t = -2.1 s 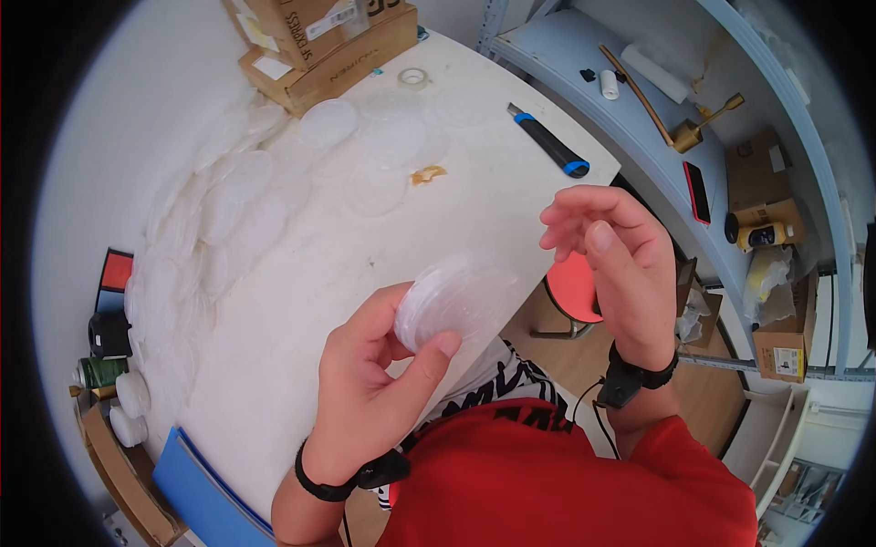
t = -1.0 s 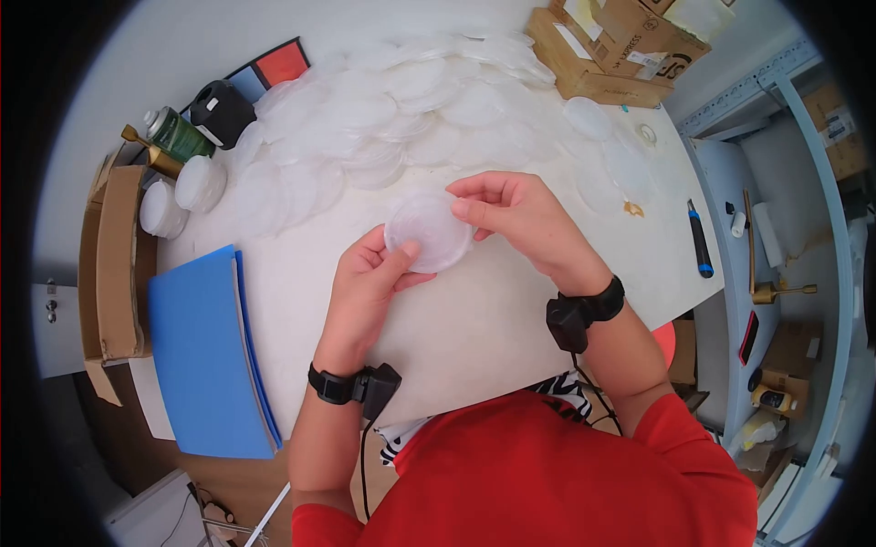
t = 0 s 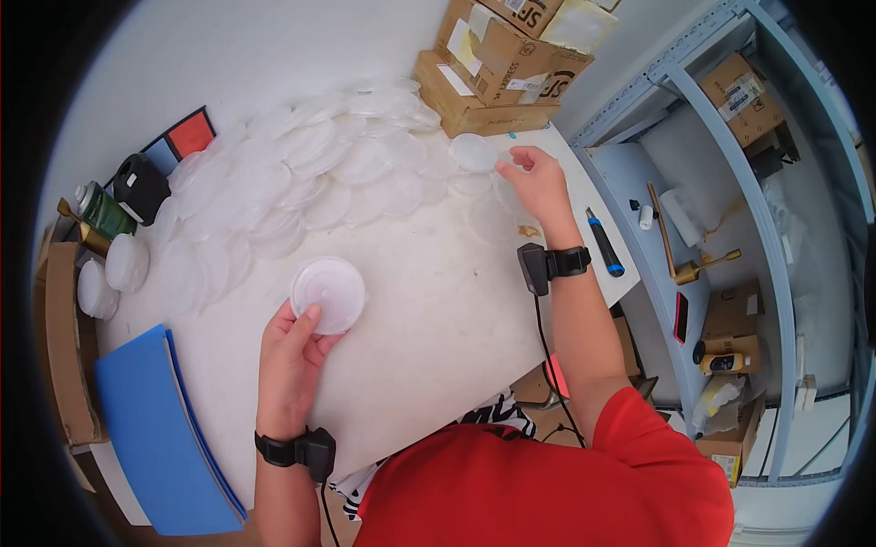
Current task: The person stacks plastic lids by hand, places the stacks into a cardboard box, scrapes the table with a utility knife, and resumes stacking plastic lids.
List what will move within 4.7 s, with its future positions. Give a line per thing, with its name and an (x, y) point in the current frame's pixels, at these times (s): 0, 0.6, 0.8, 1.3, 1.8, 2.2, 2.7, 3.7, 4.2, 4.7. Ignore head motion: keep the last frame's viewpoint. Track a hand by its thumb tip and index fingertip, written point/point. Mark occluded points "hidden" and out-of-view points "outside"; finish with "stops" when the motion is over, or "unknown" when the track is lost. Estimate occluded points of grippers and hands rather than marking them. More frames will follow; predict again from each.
stack of translucent plastic lids: (327, 294) (336, 298) (334, 298) (336, 299) (335, 301) (334, 311) (338, 307) (346, 306) (348, 309) (350, 313)
clear round plastic lid: (509, 167) (515, 165) (514, 164) (513, 162) (369, 250) (341, 304) hidden hidden hidden hidden
left hand: (315, 304)/(324, 283) (324, 311)/(334, 290) (323, 309)/(334, 290) (319, 305)/(335, 289) (310, 300)/(331, 287) (292, 290)/(333, 286) (307, 298)/(335, 288) (310, 298)/(341, 290) (322, 302)/(347, 293) (329, 307)/(351, 299)
right hand: (498, 164)/(512, 153) (507, 174)/(526, 148) (505, 174)/(522, 155) (537, 152)/(534, 154) (399, 258)/(396, 247) (388, 302)/(368, 299) (386, 298)/(372, 277) (379, 286)/(376, 270) (374, 284)/(371, 266) (373, 288)/(363, 280)

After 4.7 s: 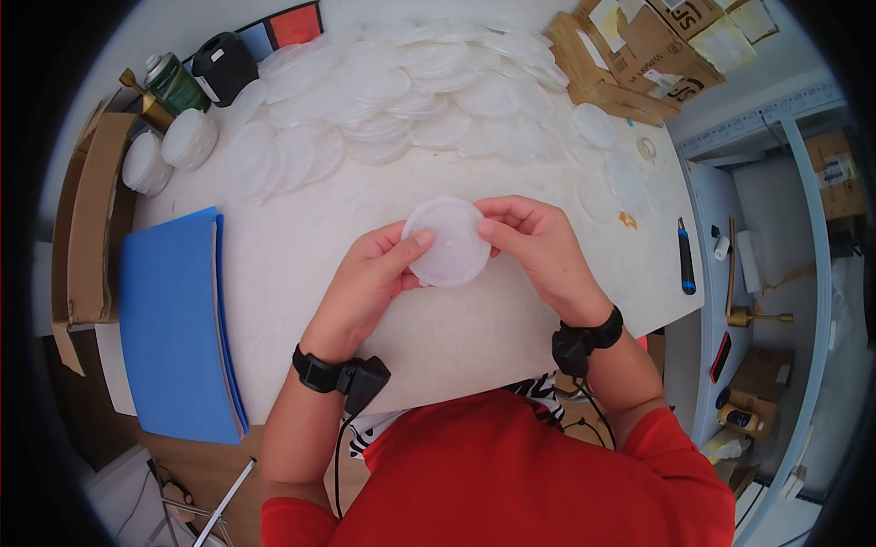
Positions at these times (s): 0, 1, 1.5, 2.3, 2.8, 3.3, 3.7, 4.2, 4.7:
clear round plastic lid: (624, 176) (624, 176) (624, 176) (624, 176) (625, 176) (625, 172) (625, 167) (454, 240) hidden
left hand: (429, 229)/(449, 228) (436, 239)/(449, 232) (430, 233)/(443, 228) (426, 232)/(440, 223) (423, 231)/(438, 224) (424, 231)/(441, 220) (408, 213)/(436, 216) (384, 198)/(439, 222) (415, 220)/(439, 218)
right hand: (482, 223)/(469, 212) (469, 220)/(470, 192) (495, 208)/(488, 194) (548, 174)/(559, 176) (613, 196)/(641, 168) (613, 188)/(642, 158) (610, 183)/(640, 144) (477, 282)/(437, 214) (500, 242)/(502, 186)

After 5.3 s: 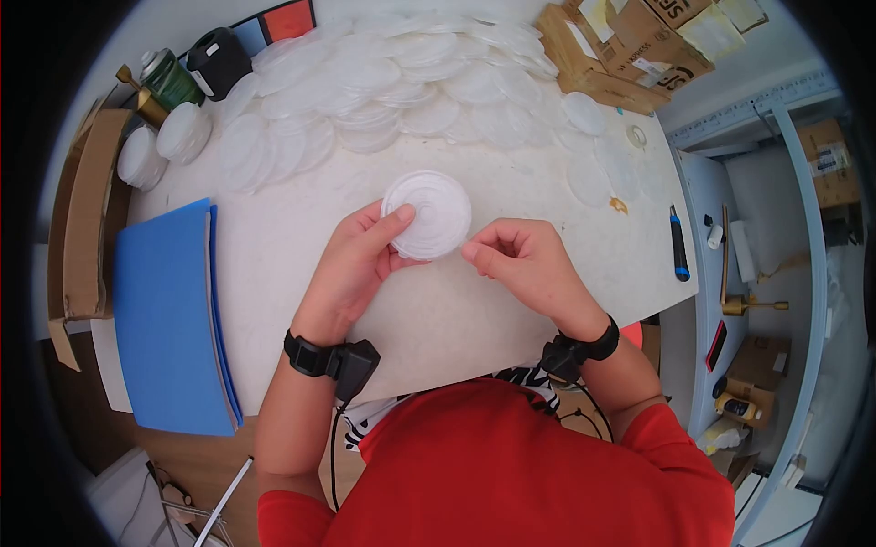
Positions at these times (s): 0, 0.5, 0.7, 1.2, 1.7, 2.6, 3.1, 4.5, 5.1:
clear round plastic lid: (590, 181) (590, 181) (590, 181) (590, 181) (587, 177) (437, 223) hidden hidden hidden
left hand: (405, 204)/(428, 205) (421, 212)/(436, 210) (426, 216)/(441, 213) (421, 217)/(433, 211) (417, 215)/(432, 205) (384, 186)/(429, 196) (417, 209)/(434, 203) (434, 238)/(436, 213) (437, 246)/(441, 216)
right hand: (466, 247)/(471, 259) (453, 237)/(458, 194) (454, 236)/(455, 196) (565, 194)/(587, 162) (579, 197)/(599, 156) (449, 264)/(415, 183) (488, 196)/(490, 159) (490, 216)/(484, 183) (518, 202)/(508, 186)

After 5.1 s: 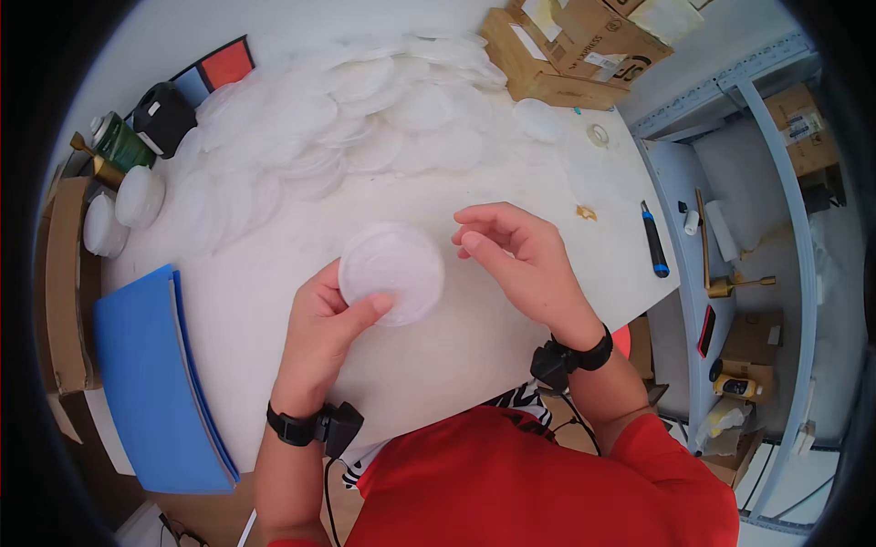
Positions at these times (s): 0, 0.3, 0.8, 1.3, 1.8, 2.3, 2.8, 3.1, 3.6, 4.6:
stack of translucent plastic lids: (391, 273) (385, 266) (380, 265) (385, 266) (384, 270) (382, 263) (376, 259) stops
clear round plastic lid: (582, 183) (582, 183) (590, 179) (422, 264) (359, 292) hidden hidden hidden hidden hidden
left hand: (391, 298)/(394, 262) (381, 282)/(384, 253) (362, 264)/(380, 252) (364, 265)/(386, 252) (332, 244)/(384, 249) (355, 260)/(381, 245) (348, 257)/(376, 242) (345, 255)/(373, 241) (348, 253)/(377, 241) (355, 258)/(374, 238)
right hand: (472, 237)/(460, 218) (582, 181)/(599, 161) (575, 197)/(601, 160) (456, 281)/(434, 194) (413, 311)/(359, 242) (444, 251)/(447, 209) (429, 283)/(430, 289) (419, 291)/(417, 298) stops

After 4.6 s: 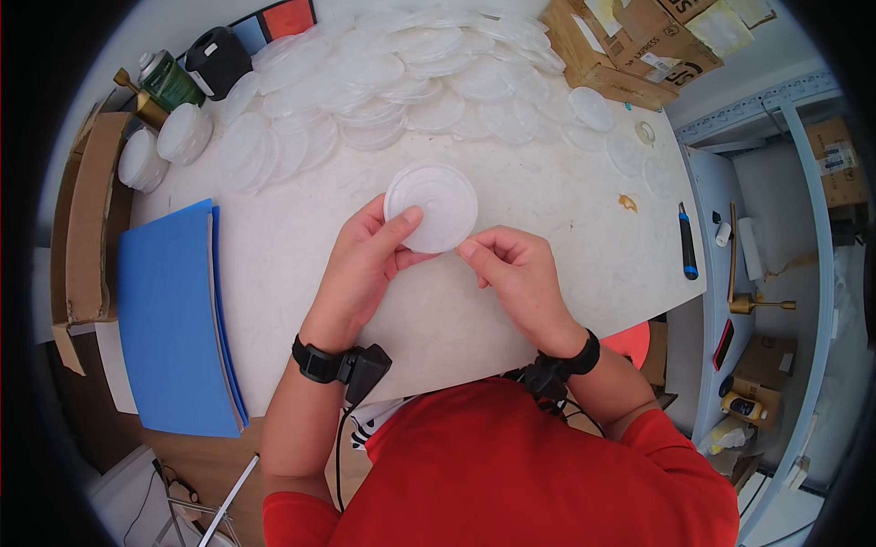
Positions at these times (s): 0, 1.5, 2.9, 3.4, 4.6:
stack of translucent plastic lids: (431, 208) (416, 217) (409, 213) (405, 210) (414, 213)
clear round plastic lid: (660, 176) (660, 176) (666, 167) (554, 171) (413, 213)
left hand: (412, 204)/(430, 191) (419, 221)/(414, 191) (399, 212)/(409, 182) (394, 206)/(404, 181) (389, 190)/(415, 186)
right hand: (464, 245)/(460, 253) (473, 190)/(455, 169) (649, 178)/(678, 151) (546, 245)/(581, 119) (438, 257)/(412, 176)

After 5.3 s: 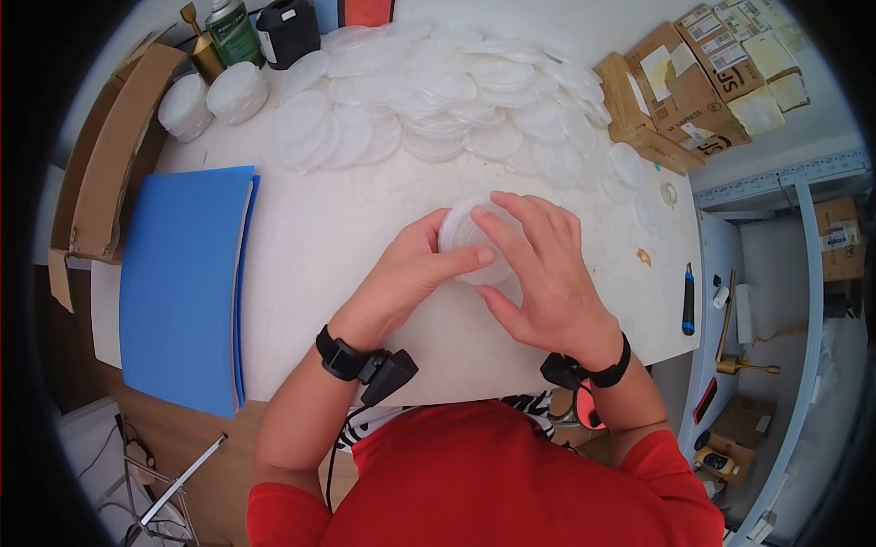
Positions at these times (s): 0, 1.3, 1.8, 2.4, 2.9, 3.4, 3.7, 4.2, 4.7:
stack of translucent plastic lids: (478, 241) (478, 247) (487, 252) (490, 256) (480, 242) (477, 241) (477, 243) (474, 224) (478, 232)
clear round plastic lid: (650, 215) (650, 215) (650, 215) (650, 215) (650, 215) (651, 208) (650, 206) (518, 220) (501, 233)
left hand: (490, 249)/(486, 219) (492, 241)/(493, 236) (495, 269)/(495, 233) (498, 270)/(501, 238) (483, 245)/(483, 224) (481, 247)/(479, 219) (479, 233)/(481, 217) (469, 231)/(477, 205) (469, 234)/(477, 208)

